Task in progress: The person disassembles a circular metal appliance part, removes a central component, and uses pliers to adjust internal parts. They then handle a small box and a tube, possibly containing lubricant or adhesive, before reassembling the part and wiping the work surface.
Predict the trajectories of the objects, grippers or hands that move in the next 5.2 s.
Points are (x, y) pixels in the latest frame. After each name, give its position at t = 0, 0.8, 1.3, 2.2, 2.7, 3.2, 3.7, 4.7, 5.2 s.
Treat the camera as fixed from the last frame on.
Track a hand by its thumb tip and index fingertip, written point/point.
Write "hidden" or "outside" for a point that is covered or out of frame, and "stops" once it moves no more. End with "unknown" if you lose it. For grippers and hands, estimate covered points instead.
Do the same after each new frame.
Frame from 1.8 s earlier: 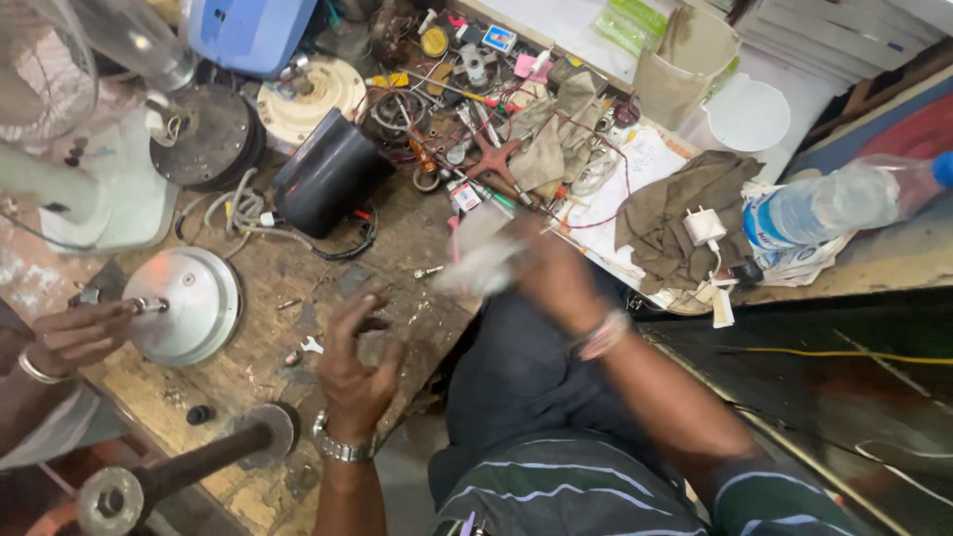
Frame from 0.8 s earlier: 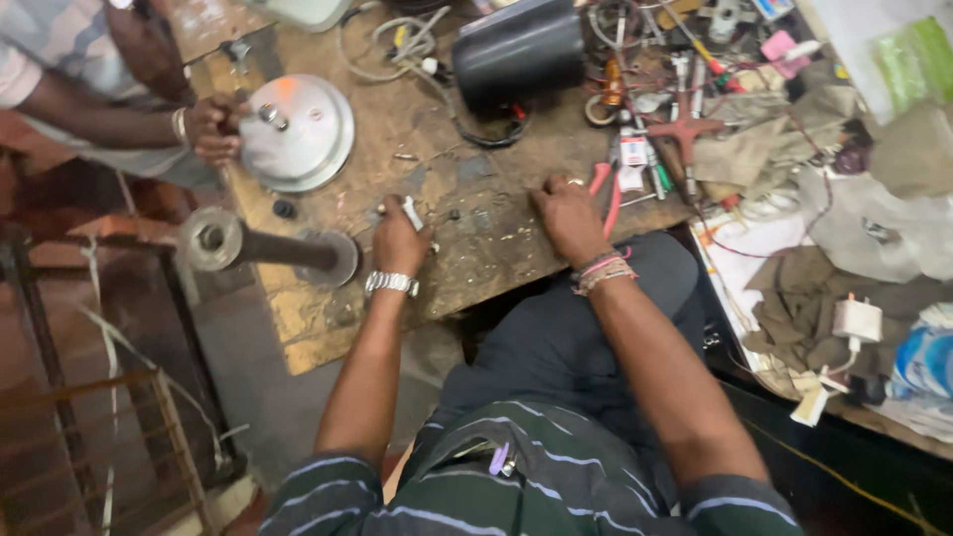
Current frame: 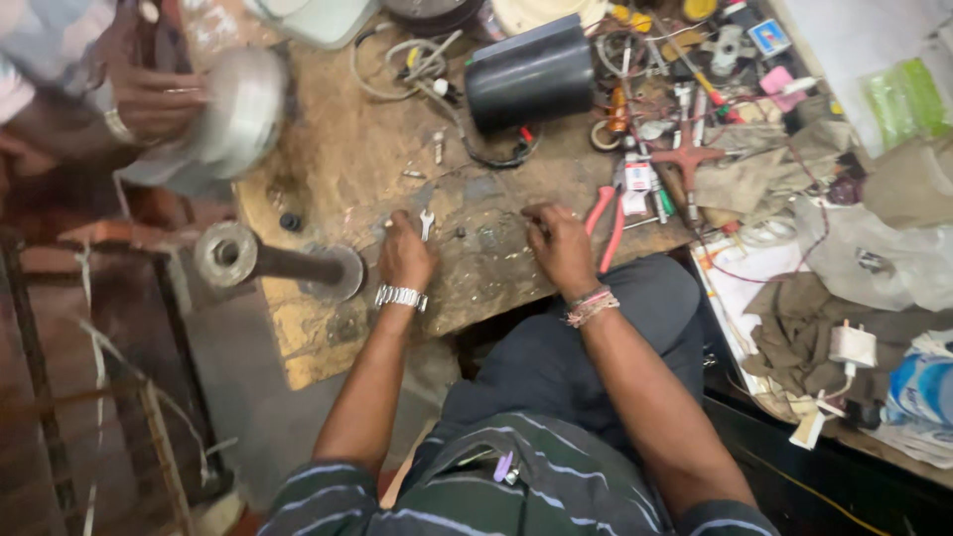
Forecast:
small silver wrench: (426, 225) (510, 227) hidden hidden hidden hidden hidden hidden hidden
small red and white box: (639, 176) (639, 176) (639, 176) (581, 197) (532, 218) (536, 219) (513, 223) (466, 233) (462, 231)
red-handled pliers: (609, 213) (609, 213) (609, 213) (609, 213) (609, 213) (609, 213) (609, 213) (592, 170) (636, 191)
left hand: (425, 240)/(401, 213) (495, 242)/(487, 239) (517, 271)/(511, 262) (556, 227)/(546, 183) (525, 246)/(527, 215) (531, 237)/(519, 180) (516, 240)/(525, 209) (468, 238)/(462, 220) (463, 235)/(457, 215)
right hand: (533, 231)/(528, 216) (523, 228)/(528, 220) (690, 153)/(738, 116) (576, 219)/(588, 193) (531, 234)/(534, 216) (548, 226)/(546, 213) (527, 248)/(528, 227) (595, 213)/(588, 193) (578, 151)/(581, 143)

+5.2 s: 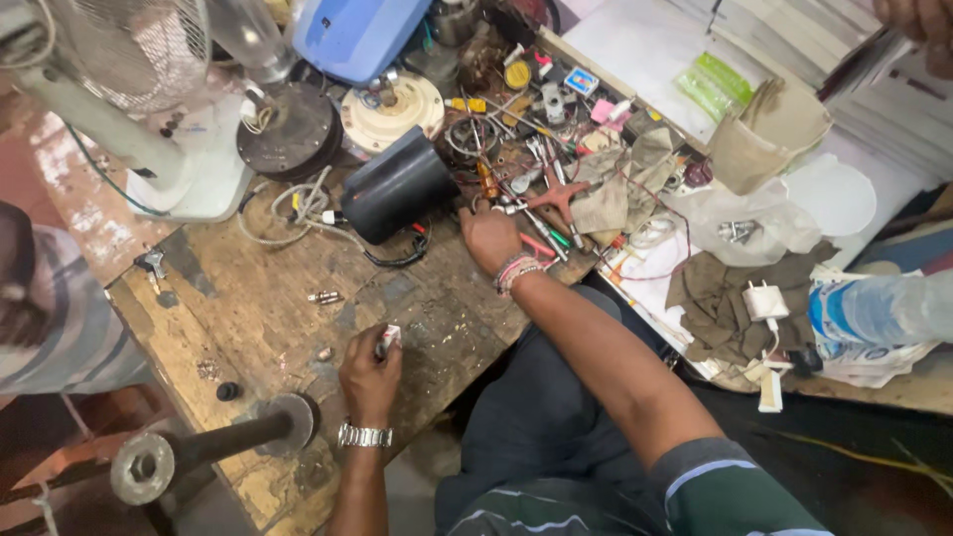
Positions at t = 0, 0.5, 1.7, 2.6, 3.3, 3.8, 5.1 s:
small red and white box: (389, 338) (351, 344) (291, 250) stops
red-handled pliers: (529, 241) (498, 255) stops
black cylindrical motor housing: (398, 185) (398, 185) (401, 180) (415, 177) (378, 190) (401, 254) (524, 107)
left hand: (394, 339)/(381, 324) (360, 345)/(348, 332) (400, 236)/(342, 181) (411, 239)/(403, 150) (407, 252)/(318, 199) (434, 305)/(314, 275) (523, 87)/(490, 76)
right hand: (472, 223)/(472, 215) (535, 205)/(552, 171) (474, 298)/(465, 291) (474, 298)/(465, 290) (472, 296)/(463, 288) (476, 298)/(467, 289) (473, 291)/(466, 280)

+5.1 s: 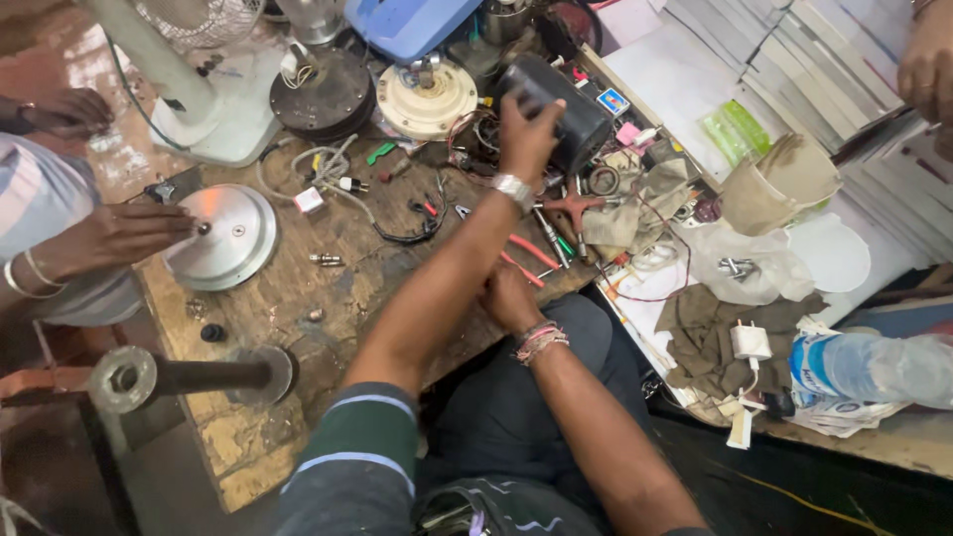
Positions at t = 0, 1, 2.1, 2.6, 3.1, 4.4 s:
red-handled pliers: (521, 253) (510, 221) (530, 230) stops
left hand: (560, 91)/(530, 76) (413, 276)/(406, 265) (376, 207)/(376, 194) (382, 111)/(386, 102) (438, 176)/(432, 165) (452, 328)/(452, 308)
right hand: (473, 281)/(467, 269) (508, 239)/(517, 227) (497, 264)/(493, 259) (497, 263)/(493, 255) (498, 251)/(497, 236) (716, 165)/(714, 149)

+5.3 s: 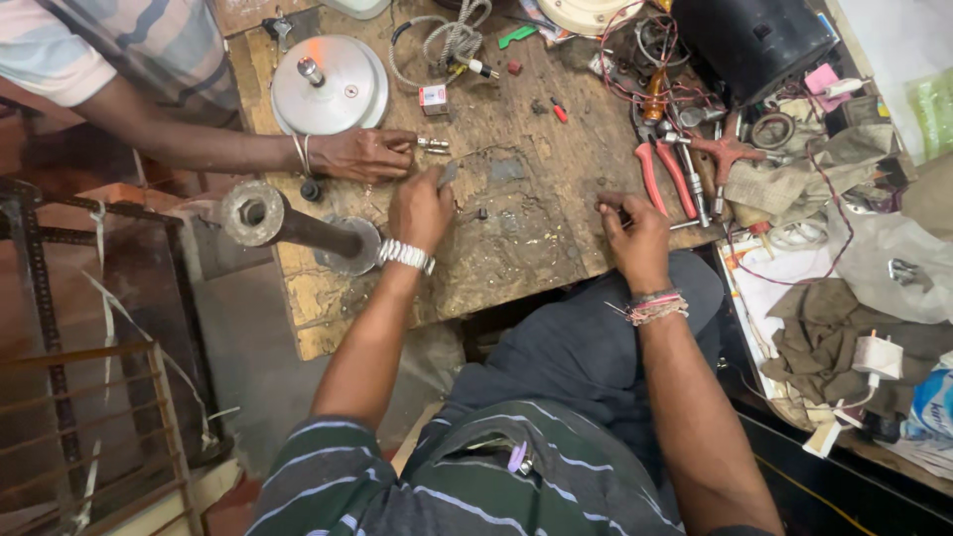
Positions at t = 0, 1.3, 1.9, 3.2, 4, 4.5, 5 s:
small black nut: (482, 213) (482, 213) (482, 213) (482, 213) (482, 213) (482, 213) (508, 197)
left hand: (446, 183)/(442, 170) (449, 177)/(440, 165) (568, 75)/(562, 66) (551, 141)/(557, 130) (560, 145)/(556, 121) (585, 193)/(581, 189) (532, 197)/(527, 184)
right hand: (606, 208)/(606, 198) (597, 212)/(593, 199) (601, 207)/(597, 193) (586, 208)/(583, 196) (594, 206)/(593, 193) (595, 205)/(599, 192) outside

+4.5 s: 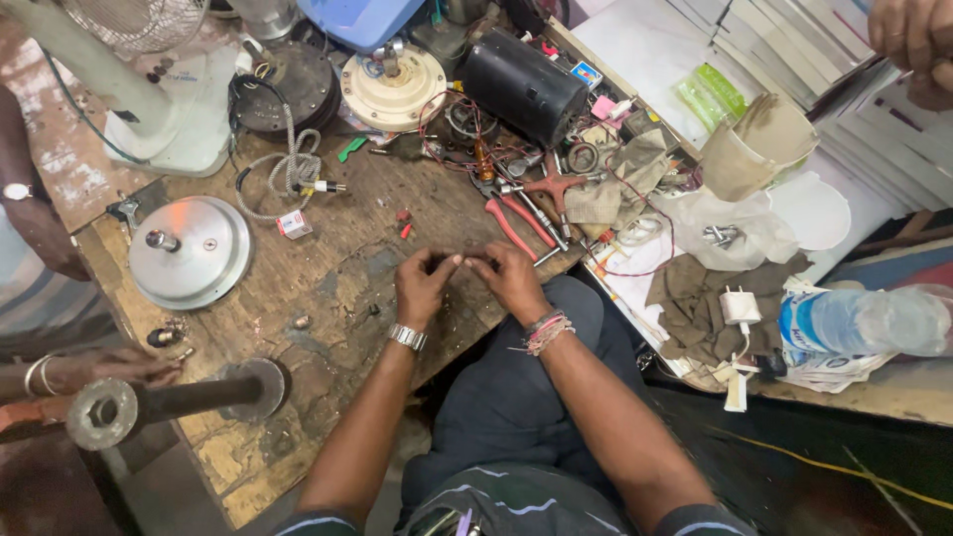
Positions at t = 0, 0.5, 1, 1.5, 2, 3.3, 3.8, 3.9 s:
small black nut: (374, 310) (392, 286) (382, 296) (374, 309) hidden hidden hidden hidden
left hand: (458, 258)/(455, 255) (412, 279)/(404, 269) (398, 294)/(392, 289) (349, 343)/(331, 323) (382, 323)/(374, 307) (328, 351)/(324, 345) (313, 349)/(313, 347) (333, 326)/(329, 319)
right hand: (470, 265)/(469, 253) (757, 86)/(714, 61) (465, 272)/(456, 259) (472, 268)/(468, 258) (471, 267)/(468, 258) (458, 245)/(454, 225) (461, 250)/(455, 241) (459, 251)/(454, 241)

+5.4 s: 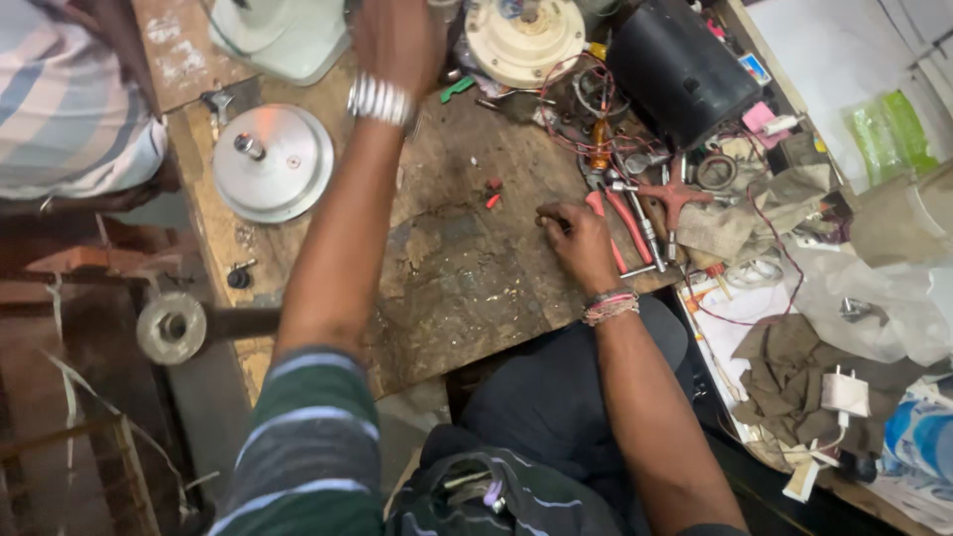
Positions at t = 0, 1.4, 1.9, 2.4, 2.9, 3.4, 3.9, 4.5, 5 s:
grey power cord with plug: (439, 18) hidden hidden hidden hidden outside outside hidden hidden
beige cloth rag: (749, 213) (749, 213) (749, 213) (749, 213) (749, 213) (740, 212) (806, 141) (502, 195) (497, 195)
left hand: (436, 75)/(432, 37) (474, 190)/(472, 180) (456, 145)/(454, 146) (421, 199)/(471, 194) (389, 221)/(451, 218) (403, 228)/(451, 230) (415, 202)/(474, 196) (424, 270)/(491, 247) (423, 265)/(498, 249)
right hand: (546, 224)/(540, 211) (551, 220)/(547, 209) (555, 218)/(555, 209) (550, 228)/(550, 215) (639, 254)/(646, 235) (807, 172)/(822, 178) (849, 143)/(882, 95) (516, 193)/(523, 177) (509, 189)/(517, 171)

